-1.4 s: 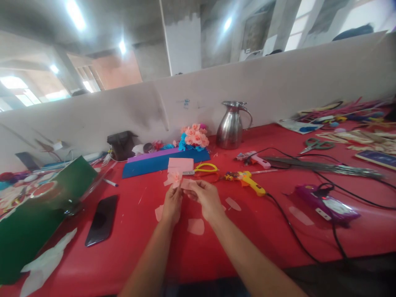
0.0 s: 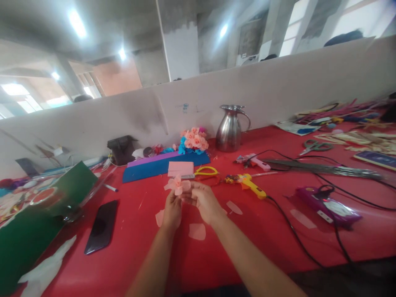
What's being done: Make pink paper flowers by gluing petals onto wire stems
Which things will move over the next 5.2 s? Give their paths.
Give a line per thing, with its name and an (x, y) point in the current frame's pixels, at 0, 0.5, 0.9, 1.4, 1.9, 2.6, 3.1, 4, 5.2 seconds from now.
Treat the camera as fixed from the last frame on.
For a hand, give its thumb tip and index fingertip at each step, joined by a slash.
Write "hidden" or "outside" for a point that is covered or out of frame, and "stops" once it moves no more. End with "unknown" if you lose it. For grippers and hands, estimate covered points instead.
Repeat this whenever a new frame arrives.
pink paper flower on wire stem with green leaf: (177, 184) (178, 186) (179, 184) (181, 185) (184, 184) (187, 182) (186, 184) (183, 188) (181, 187)
left hand: (184, 193)/(184, 187) (185, 192)/(187, 186) (187, 193)/(190, 187) (186, 192)/(188, 186) (187, 193)/(189, 185) (189, 191)/(193, 198) (186, 192)/(186, 188) (184, 195)/(184, 187) (183, 193)/(181, 188)
right hand: (189, 193)/(182, 186) (185, 191)/(181, 190) (185, 192)/(182, 193) (185, 190)/(184, 192) (185, 191)/(184, 191) (186, 190)/(186, 195) (186, 191)/(183, 191) (184, 194)/(182, 193) (193, 187)/(193, 192)

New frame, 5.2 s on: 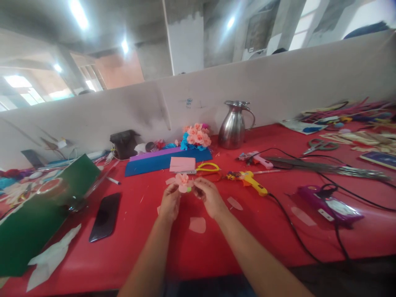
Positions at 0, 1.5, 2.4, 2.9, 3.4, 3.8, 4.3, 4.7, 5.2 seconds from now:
left hand: (185, 187)/(183, 183) (187, 190)/(189, 184) (184, 184)/(184, 182) (177, 182)/(178, 179) (180, 185)/(178, 179) (185, 190)/(185, 186) (191, 191)/(190, 187) (189, 188)/(190, 185) (182, 184)/(183, 185)
right hand: (195, 182)/(195, 187) (187, 190)/(187, 187) (188, 187)/(187, 186) (186, 188)/(184, 183) (190, 190)/(189, 189) (189, 190)/(188, 189) (191, 189)/(189, 187) (190, 189)/(187, 188) (184, 192)/(181, 193)

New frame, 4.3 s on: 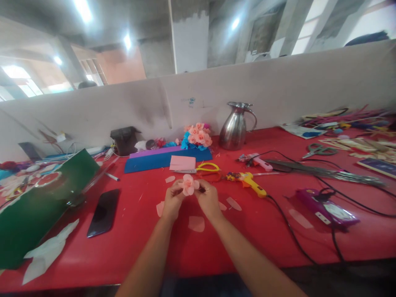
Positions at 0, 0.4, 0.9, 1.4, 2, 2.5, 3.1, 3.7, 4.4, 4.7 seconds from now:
pink paper flower on wire stem with green leaf: (189, 185) (189, 180) (177, 177) (176, 177) (172, 176) (168, 174) (181, 176) (184, 178) (181, 176) (181, 175)
left hand: (192, 190)/(191, 186) (190, 187)/(190, 184) (183, 183)/(183, 184) (183, 183)/(183, 185) (178, 181)/(178, 184) (175, 179)/(174, 181) (185, 184)/(184, 182) (186, 185)/(186, 181) (183, 184)/(182, 183) (183, 184)/(183, 183)
right hand: (192, 187)/(190, 186) (190, 188)/(188, 187) (184, 190)/(182, 191) (185, 190)/(182, 192) (184, 192)/(181, 194) (189, 189)/(190, 196) (189, 185)/(189, 193) (208, 184)/(204, 183) (200, 219)/(197, 214) (201, 220)/(199, 220)

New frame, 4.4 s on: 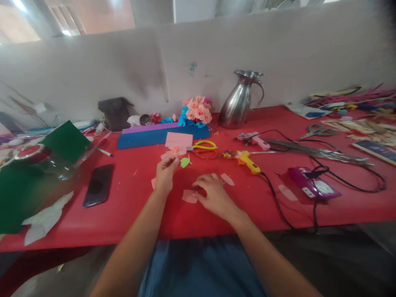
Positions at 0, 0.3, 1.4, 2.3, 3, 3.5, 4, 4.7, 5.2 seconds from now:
pink paper petal: (190, 196) (190, 195) (194, 192) (195, 172) (192, 162) (187, 164) (189, 166) (191, 160) (190, 166)
left hand: (179, 159)/(178, 159) (180, 160)/(179, 159) (182, 161)/(181, 159) (179, 160)/(178, 162) (183, 160)/(182, 162) (189, 164)/(187, 161) (190, 164)/(190, 163) (185, 162)/(182, 160) (189, 164)/(189, 163)
right hand: (195, 192)/(192, 188) (196, 193)/(194, 193) (201, 189)/(200, 191) (199, 171)/(201, 170) (197, 157)/(199, 156) (193, 163)/(194, 160) (192, 164)/(193, 162) (197, 160)/(197, 163) (192, 164)/(190, 167)

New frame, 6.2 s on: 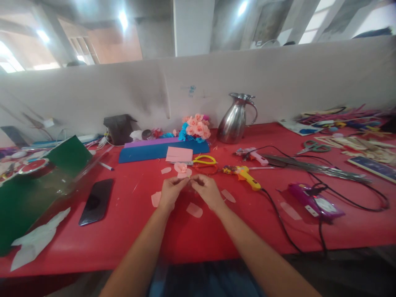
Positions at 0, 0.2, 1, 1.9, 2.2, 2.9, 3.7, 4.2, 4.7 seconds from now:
right hand: (191, 181)/(189, 182) (191, 182)/(190, 183) (191, 183)/(189, 183) (193, 180)/(191, 181) (193, 181)/(191, 181) (197, 178)/(196, 176) (195, 179)/(196, 179) (192, 182)/(192, 182) (194, 181)/(192, 180)

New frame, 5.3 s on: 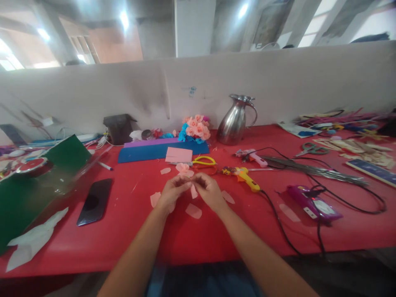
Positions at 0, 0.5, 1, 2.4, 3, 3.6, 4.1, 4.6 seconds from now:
pink paper flower on wire stem with green leaf: (184, 170) (180, 169) (179, 168) (182, 170) (170, 169) (176, 169) (174, 168) (167, 167)
pink paper petal: (193, 191) (189, 189) (189, 188) (191, 183) (183, 176) (190, 178) (189, 178) (180, 174)
left hand: (191, 184)/(189, 181) (188, 182)/(185, 184) (187, 181)/(184, 183) (191, 184)/(190, 179) (180, 179)/(179, 175) (188, 180)/(185, 177) (183, 177)/(182, 179) (179, 180)/(177, 176)
right hand: (193, 182)/(192, 181) (192, 186)/(192, 191) (191, 188)/(192, 193) (192, 185)/(190, 183) (191, 189)/(191, 191) (194, 186)/(193, 177) (195, 182)/(194, 179) (200, 171)/(196, 168)

